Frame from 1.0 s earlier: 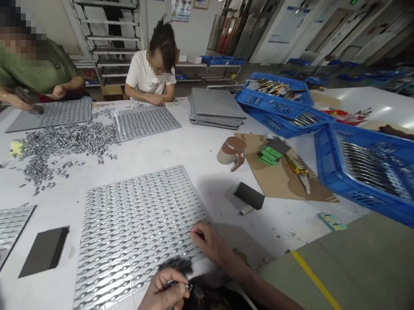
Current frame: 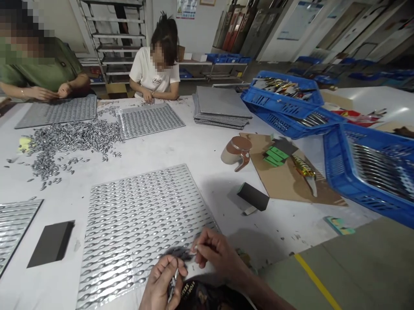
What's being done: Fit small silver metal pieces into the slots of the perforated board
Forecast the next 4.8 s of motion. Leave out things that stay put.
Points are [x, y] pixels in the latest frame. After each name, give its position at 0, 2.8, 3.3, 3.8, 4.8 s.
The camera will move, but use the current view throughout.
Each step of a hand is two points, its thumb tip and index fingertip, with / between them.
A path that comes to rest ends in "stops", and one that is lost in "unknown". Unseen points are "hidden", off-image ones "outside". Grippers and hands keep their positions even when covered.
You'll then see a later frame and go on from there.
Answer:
right hand: [197, 247]/[200, 250] [168, 243]/[164, 244] [164, 244]/[167, 248] [181, 235]/[172, 236] [207, 239]/[203, 240]

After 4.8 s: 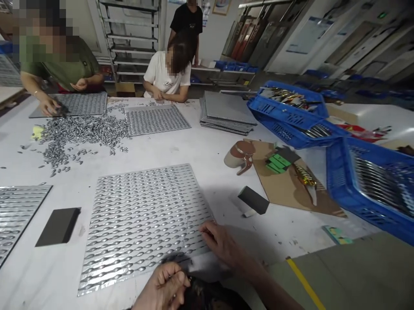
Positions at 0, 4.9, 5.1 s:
left hand: [183, 269]/[184, 285] [177, 274]/[178, 279] [175, 275]/[176, 283]
right hand: [206, 235]/[202, 236] [142, 241]/[141, 245] [146, 237]/[143, 241]

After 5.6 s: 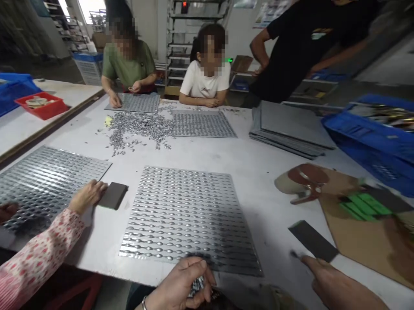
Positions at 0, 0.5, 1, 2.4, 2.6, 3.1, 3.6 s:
handful of small silver metal pieces: [196, 286] [205, 280] hidden [209, 295] [211, 294] [204, 286] [204, 286]
left hand: [206, 258]/[212, 281] [210, 252]/[216, 268] [223, 269]/[216, 286] [218, 262]/[224, 282] [220, 262]/[227, 285] [215, 261]/[215, 281] [218, 263]/[216, 280]
right hand: [308, 272]/[298, 268] [212, 276]/[216, 292] [229, 278]/[227, 282] [215, 286]/[220, 294] [215, 282]/[222, 293] [235, 263]/[232, 268] [235, 262]/[227, 263]

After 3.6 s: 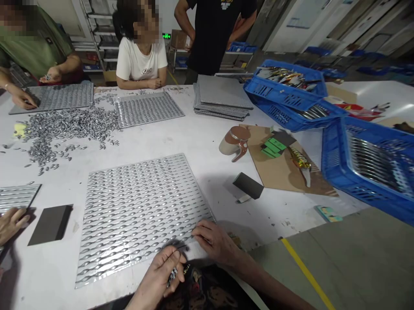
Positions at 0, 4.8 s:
handful of small silver metal pieces: [172, 276] [161, 232]
left hand: [180, 248]/[184, 262] [153, 210]/[171, 216]
right hand: [199, 235]/[193, 239] [166, 164]/[165, 166]

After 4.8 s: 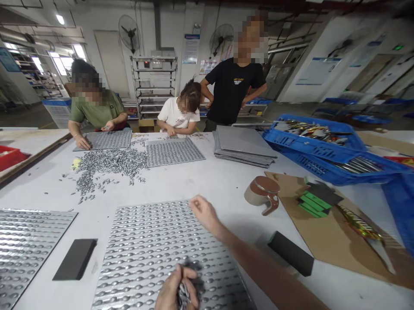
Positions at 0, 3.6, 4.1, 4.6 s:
handful of small silver metal pieces: [184, 295] hidden hidden [169, 276]

